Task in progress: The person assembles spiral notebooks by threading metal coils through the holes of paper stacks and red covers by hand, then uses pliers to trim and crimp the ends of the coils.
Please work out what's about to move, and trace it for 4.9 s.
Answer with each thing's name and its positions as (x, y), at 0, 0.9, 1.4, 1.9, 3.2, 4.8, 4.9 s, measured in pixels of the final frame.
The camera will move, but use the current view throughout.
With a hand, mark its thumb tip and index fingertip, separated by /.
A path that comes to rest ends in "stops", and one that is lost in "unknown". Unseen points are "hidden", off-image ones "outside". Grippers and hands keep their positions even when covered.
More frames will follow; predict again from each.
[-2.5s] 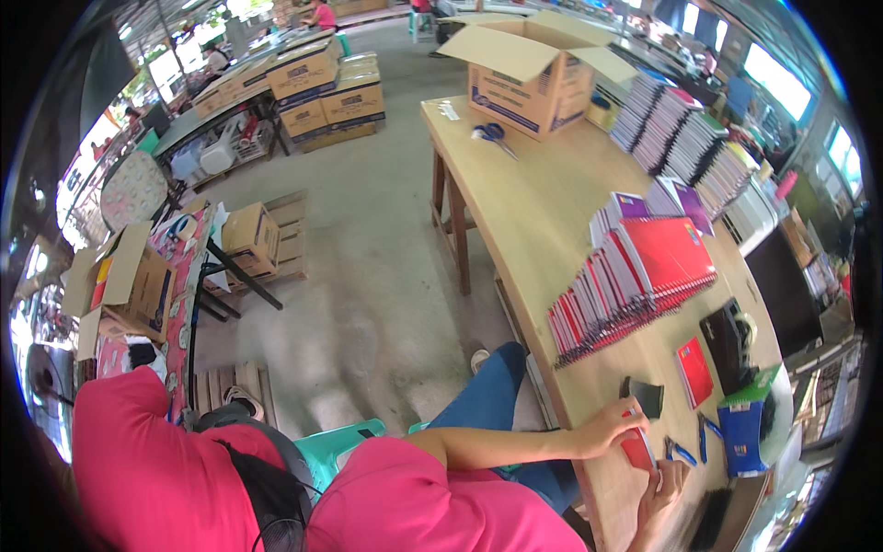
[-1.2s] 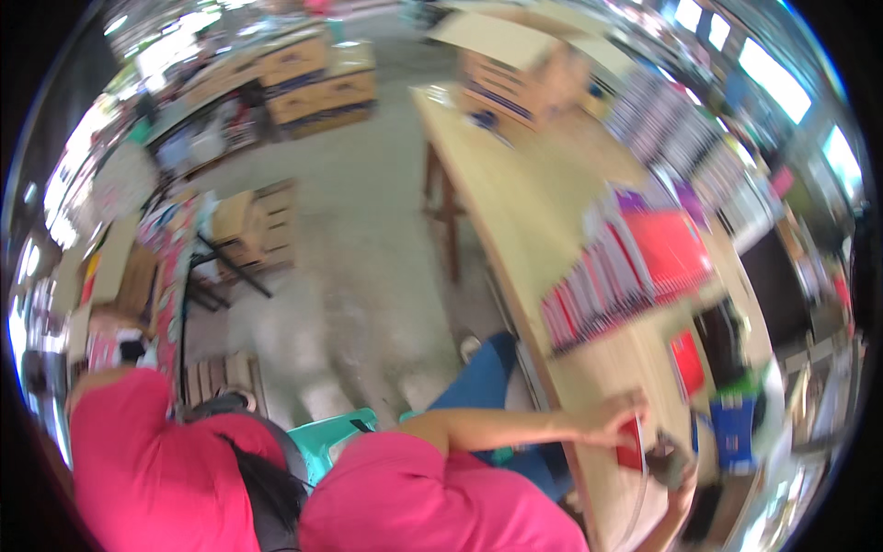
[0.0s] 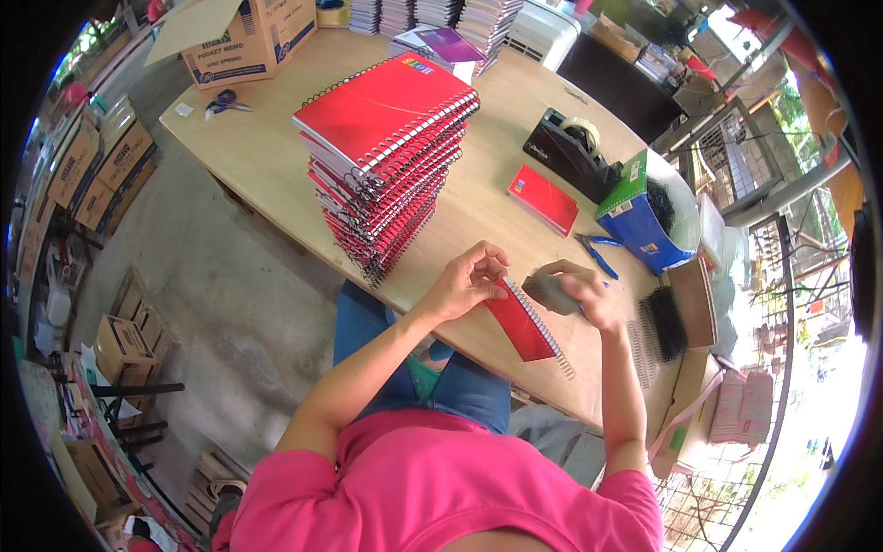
red spiral notebook: (521, 323) (520, 331) (531, 344) (372, 79) (375, 96) stops
red spiral notebook: (542, 199) (542, 199) (542, 199) (542, 199) (505, 309) (521, 319) (522, 319)
curved dark grey pad: (550, 293) (535, 269) stops
blue-handled pliers: hidden (557, 297) (567, 315) (631, 310) (555, 280) stops
black metal coil: (539, 326) (542, 322) (555, 337) (354, 33) (343, 63) stops
black metal coil: hidden hidden hidden hidden (610, 326) (574, 335) (574, 336)
left hand: (506, 293)/(504, 266) (513, 300)/(505, 238) (516, 312)/(529, 275) (298, 54)/(307, 37) (469, 294)/(493, 274) (514, 311)/(507, 301) (516, 313)/(507, 300)
right hand: (566, 284)/(539, 282) (569, 314)/(570, 270) (572, 335)/(574, 301) (624, 318)/(629, 301) (610, 333)/(613, 319) (564, 340)/(569, 326) (563, 340)/(569, 328)

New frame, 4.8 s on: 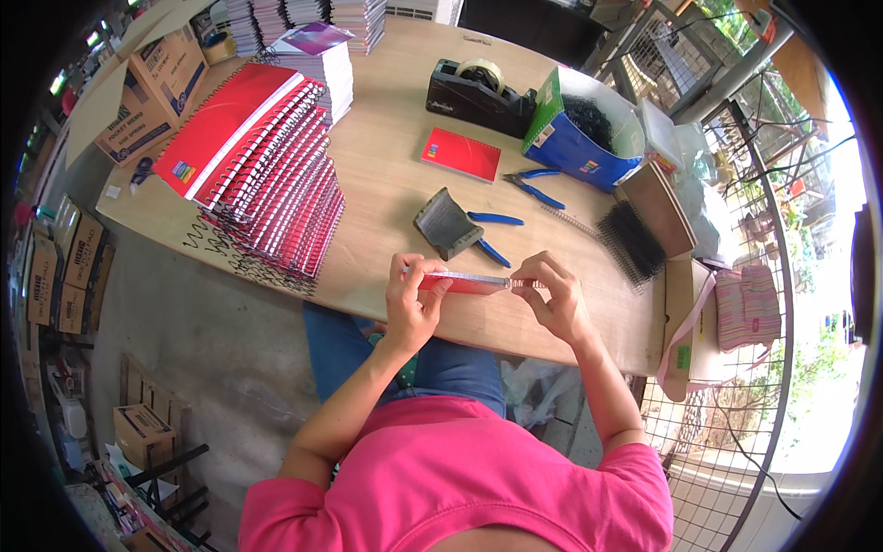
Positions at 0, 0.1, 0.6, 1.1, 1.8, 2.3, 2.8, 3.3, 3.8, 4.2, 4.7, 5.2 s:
red spiral notebook: (462, 283) (463, 283) (461, 285) (459, 286) (432, 289) (463, 286) (480, 290) (487, 292) (483, 287) stops
curved dark grey pad: (447, 224) (447, 224) (447, 224) (447, 224) (421, 214) (512, 284) (546, 281) (543, 255) stops
black metal coil: (526, 283) (525, 284) (523, 289) (521, 287) (501, 294) (542, 322) (546, 323) (543, 307) (531, 286) (528, 287) (543, 290) (523, 291)
left hand: (452, 277)/(441, 269) (455, 279)/(441, 268) (468, 283)/(438, 270) (470, 286)/(442, 270) (446, 293)/(419, 280) (474, 288)/(452, 265) (493, 292)/(466, 268) (493, 293)/(469, 270) (485, 285)/(463, 273) (488, 284)/(468, 269) (485, 289)/(466, 277) (481, 291)/(461, 276)
right hand: (517, 291)/(517, 276) (516, 292)/(517, 277) (515, 296)/(514, 283) (499, 298)/(502, 282) (403, 225)/(448, 199) (536, 295)/(503, 291) (564, 293)/(521, 288) (546, 276)/(531, 258) (498, 313)/(514, 257) (515, 294)/(513, 268) (517, 300)/(516, 286) (546, 255)/(577, 235)

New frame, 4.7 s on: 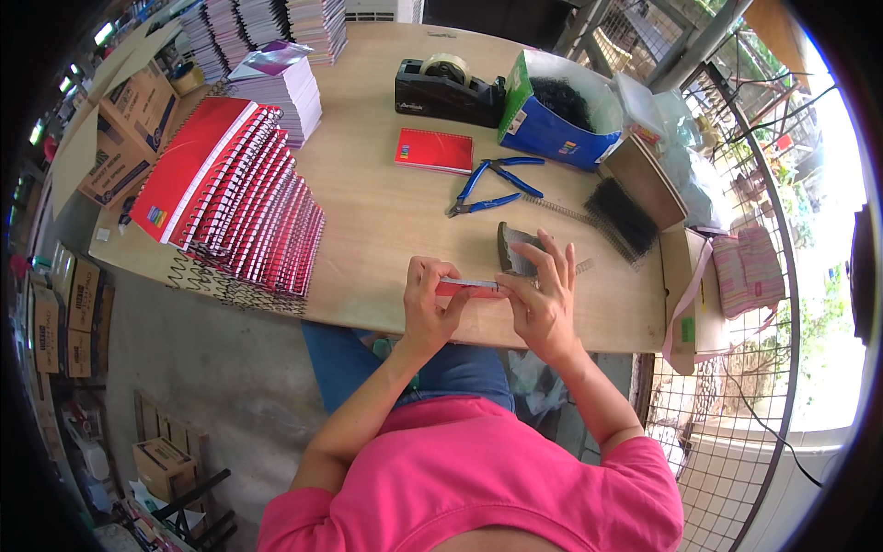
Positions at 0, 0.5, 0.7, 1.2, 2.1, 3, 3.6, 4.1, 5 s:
red spiral notebook: (469, 288) (467, 291) (465, 295) (463, 294) (476, 297) (456, 289) (435, 273) (431, 280) (146, 177)
curved dark grey pad: (517, 248) (517, 248) (509, 242) (503, 282) (487, 258) (494, 210) (460, 221) stops
blue-handled pliers: (472, 197) (472, 197) (472, 197) (472, 197) (472, 197) (472, 197) (493, 176) (426, 221) (530, 234)
black metal coil: (531, 280) (511, 284) (537, 297) (521, 312) (506, 291) (473, 269) (451, 251) (450, 258) (155, 175)
left hand: (473, 286)/(452, 277) (469, 289)/(446, 277) (475, 292)/(447, 278) (475, 295)/(447, 276) (445, 274)/(436, 260) (425, 271)/(408, 228) (407, 255)/(385, 207) (407, 252)/(383, 204) (220, 57)/(222, 66)
right hand: (506, 294)/(503, 279) (531, 243)/(561, 219) (503, 254)/(527, 224) (509, 271)/(492, 273) (508, 243)/(479, 258) (488, 180)/(478, 172) (481, 196)/(475, 158) (457, 222)/(426, 197) (538, 244)/(539, 221)

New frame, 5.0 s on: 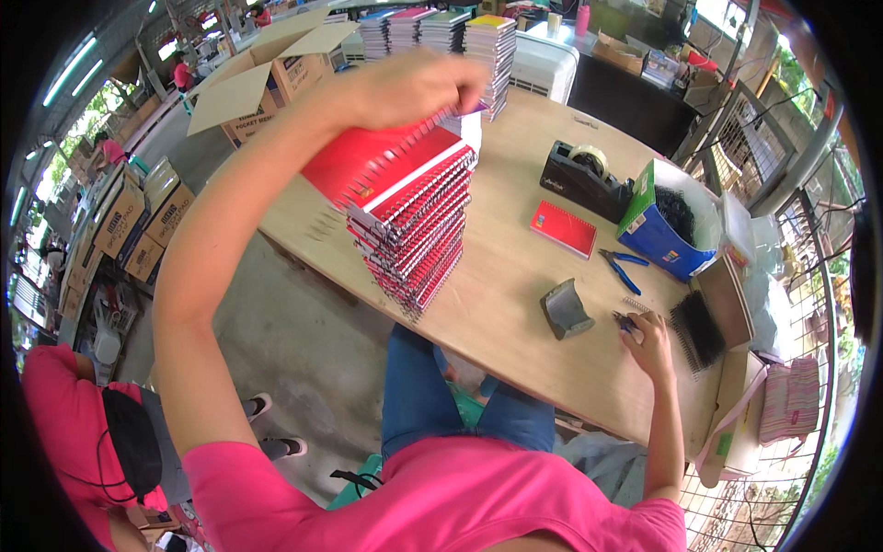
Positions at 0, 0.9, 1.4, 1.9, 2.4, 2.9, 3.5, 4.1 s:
red spiral notebook: (370, 155) (398, 159) stops
red spiral notebook: (563, 228) (571, 233) (561, 252) (550, 334) stops
blue-handled pliers: (625, 323) (643, 304) stops
black metal coil: (386, 159) (417, 175) stops
black metal coil: (657, 312) (657, 312) (657, 312) (653, 310) (619, 341) (611, 347) (616, 346) (624, 353)
left hand: (458, 97)/(455, 103) (554, 219)/(536, 207) (535, 242)/(542, 207) (547, 326)/(539, 310) (553, 331)/(540, 316) stops
right hand: (626, 336)/(632, 317) (676, 342)/(684, 332) (706, 338)/(710, 331) (646, 309)/(650, 297) (605, 344)/(603, 334) (593, 350)/(594, 341) (595, 346)/(600, 340) (586, 349)/(594, 337)

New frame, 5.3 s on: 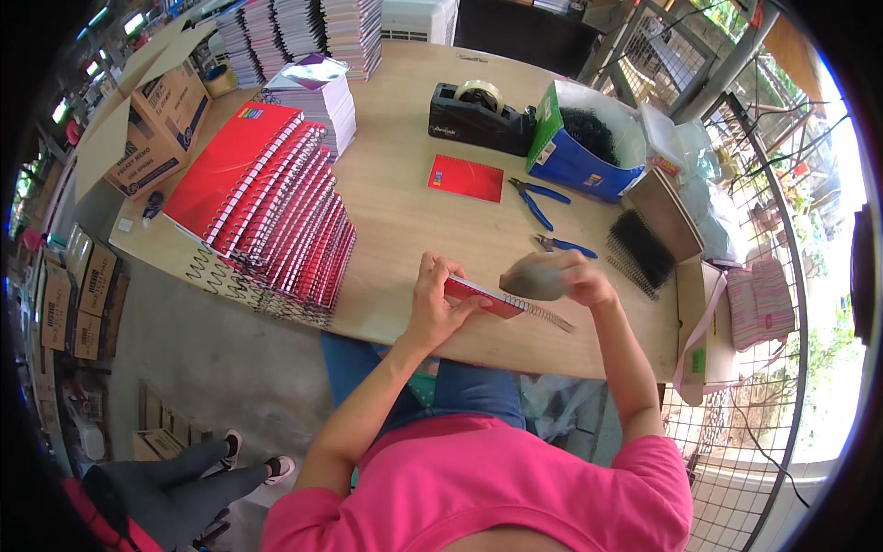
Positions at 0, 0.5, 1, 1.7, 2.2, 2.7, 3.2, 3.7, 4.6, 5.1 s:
red spiral notebook: (483, 298) (475, 298) (493, 306) (486, 305) (477, 306) (472, 314) (271, 156) (243, 155) stops
red spiral notebook: (466, 178) (466, 178) (466, 178) (466, 178) (466, 178) (466, 178) (466, 178) (466, 178) (466, 173) (463, 286)
curved dark grey pad: (534, 282) (504, 288) (516, 264) (500, 257) stops
blue-handled pliers: (561, 247) (561, 247) (561, 247) (586, 238) (493, 272) (477, 278) (595, 220) (577, 272) (587, 269) (587, 269)
black metal coil: (538, 312) (519, 321) (511, 306) (503, 288) (495, 291) (491, 297) (234, 88) (205, 142) stops
left hand: (493, 301)/(460, 273) (449, 281)/(444, 269) (461, 273)/(454, 257) (461, 280)/(436, 219) (453, 279)/(409, 214) (449, 281)/(408, 217) (117, 166)/(136, 110) (162, 175)/(156, 138) (435, 176)/(429, 152) (441, 280)/(433, 265)
right hand: (543, 287)/(517, 285) (522, 293)/(506, 282) (527, 272)/(494, 270) (578, 253)/(591, 221) (515, 274)/(495, 240) (504, 277)/(483, 254) (601, 228)/(594, 209) (573, 276)/(579, 261) (590, 220)/(590, 215) (621, 271)/(617, 253)

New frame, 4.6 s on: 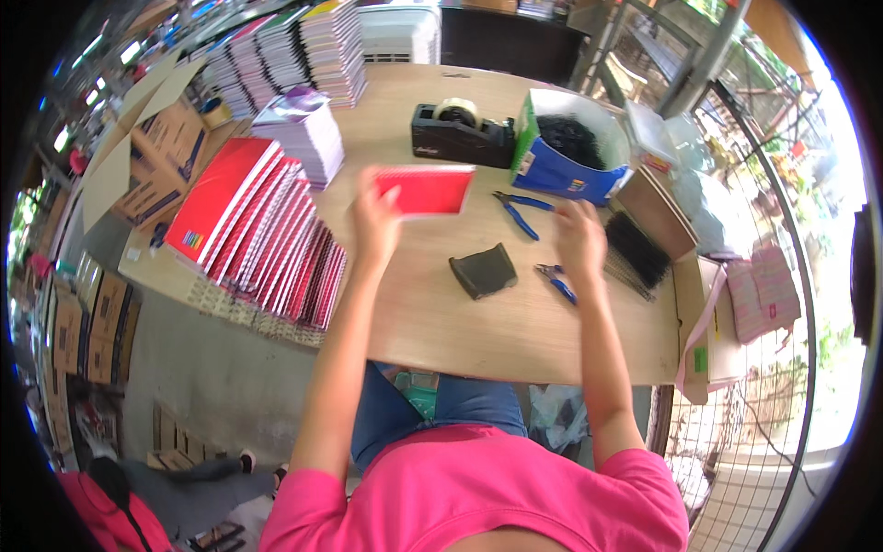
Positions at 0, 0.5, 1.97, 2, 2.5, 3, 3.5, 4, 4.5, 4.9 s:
red spiral notebook: (424, 190) (429, 307) (428, 318) (424, 316) (432, 316) (435, 309) (439, 314) (446, 317) (428, 324) (425, 353)
curved dark grey pad: (483, 270) (483, 270) (447, 266) (452, 259) (487, 294) (462, 274) (456, 290) (435, 277) (430, 283) (430, 283)
blue-handled pliers: (556, 280) (556, 280) (556, 280) (556, 280) (556, 280) (556, 280) (556, 280) (556, 280) (558, 269) (409, 398)
black metal coil: hidden (598, 269) (500, 312) (503, 313) (512, 331) (490, 312) (472, 317) (456, 308) (438, 299) (444, 331)
left hand: (394, 197)/(385, 174) (405, 304)/(396, 290) (440, 317)/(397, 303) (438, 317)/(394, 303) (441, 319)/(402, 295) (427, 308)/(398, 285) (408, 301)/(399, 290) (411, 297)/(394, 268) (390, 311)/(345, 252) (393, 335)/(326, 264)
right hand: (559, 219)/(559, 213) (596, 268)/(588, 251) (451, 274)/(464, 239) (451, 272)/(461, 236) (485, 294)/(465, 294) (472, 273)/(469, 278) (457, 276)/(444, 275) (440, 272)/(432, 265) (550, 279)/(564, 249) (450, 326)/(423, 293)

